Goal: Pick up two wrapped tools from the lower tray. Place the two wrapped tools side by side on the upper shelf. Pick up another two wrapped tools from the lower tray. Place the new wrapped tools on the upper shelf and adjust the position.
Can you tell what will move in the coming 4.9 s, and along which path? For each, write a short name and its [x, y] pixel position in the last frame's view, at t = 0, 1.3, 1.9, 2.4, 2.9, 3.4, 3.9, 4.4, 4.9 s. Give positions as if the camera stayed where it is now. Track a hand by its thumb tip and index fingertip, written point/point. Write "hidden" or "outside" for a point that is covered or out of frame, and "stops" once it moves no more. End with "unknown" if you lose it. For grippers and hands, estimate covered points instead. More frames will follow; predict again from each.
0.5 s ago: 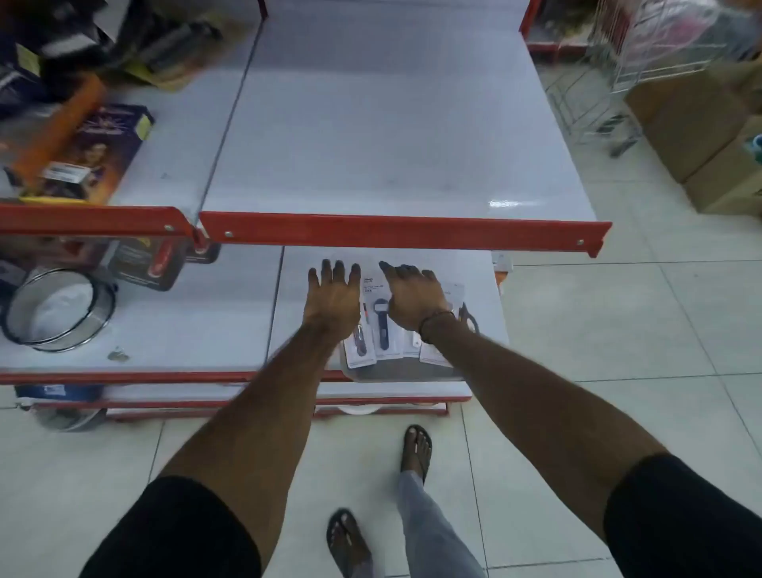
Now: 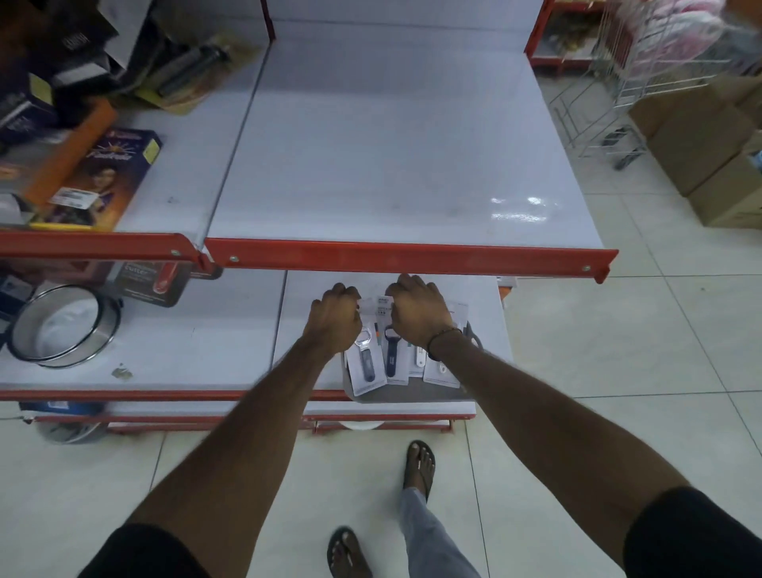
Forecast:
packaged dark bottle opener: [364, 354] [296, 180] [319, 203] stops
packaged dark bottle opener: [392, 344] [377, 186] [372, 206] stops
packaged white bottle opener: [418, 356] [418, 356] [418, 356] [418, 356] [418, 356] [421, 350] [404, 355] [440, 154] [432, 197]
packaged white bottle opener: [441, 367] [441, 367] [441, 367] [441, 367] [441, 367] [450, 355] [447, 362] [534, 156] [505, 198]
left hand: [354, 313]/[355, 301] [277, 122]/[292, 125] [306, 168]/[301, 127] [360, 334]/[362, 327] [422, 328]/[423, 300] [417, 313]/[418, 294] [403, 324]/[411, 301] [423, 34]/[442, 16] [422, 137]/[432, 135]
right hand: [403, 308]/[395, 293] [388, 117]/[381, 114] [378, 165]/[368, 124] [402, 326]/[397, 319] [450, 325]/[451, 295] [455, 318]/[456, 298] [468, 327]/[456, 309] [599, 30]/[575, 2] [522, 138]/[498, 128]

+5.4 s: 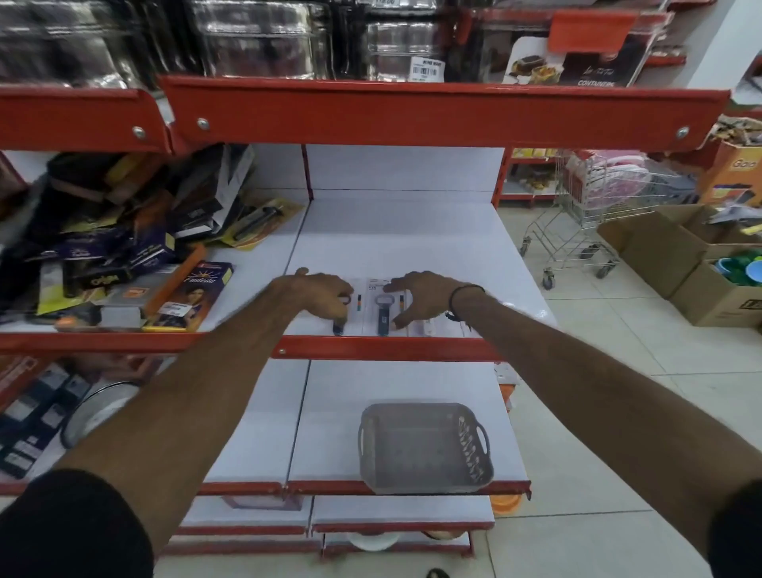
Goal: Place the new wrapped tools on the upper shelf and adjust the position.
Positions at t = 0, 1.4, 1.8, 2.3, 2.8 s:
packaged dark bottle opener: [385, 309] [381, 310] [380, 326] [380, 326] hidden
packaged white bottle opener: hidden [488, 325] [482, 309] [462, 312] [462, 312]
left hand: [341, 321]/[348, 287] [381, 334]/[375, 299] [417, 333]/[420, 302] [410, 334]/[414, 304] [408, 317]/[413, 286]
right hand: [391, 327]/[386, 290] [437, 333]/[423, 295] [497, 333]/[478, 293] [478, 332]/[461, 295] [463, 319]/[458, 286]

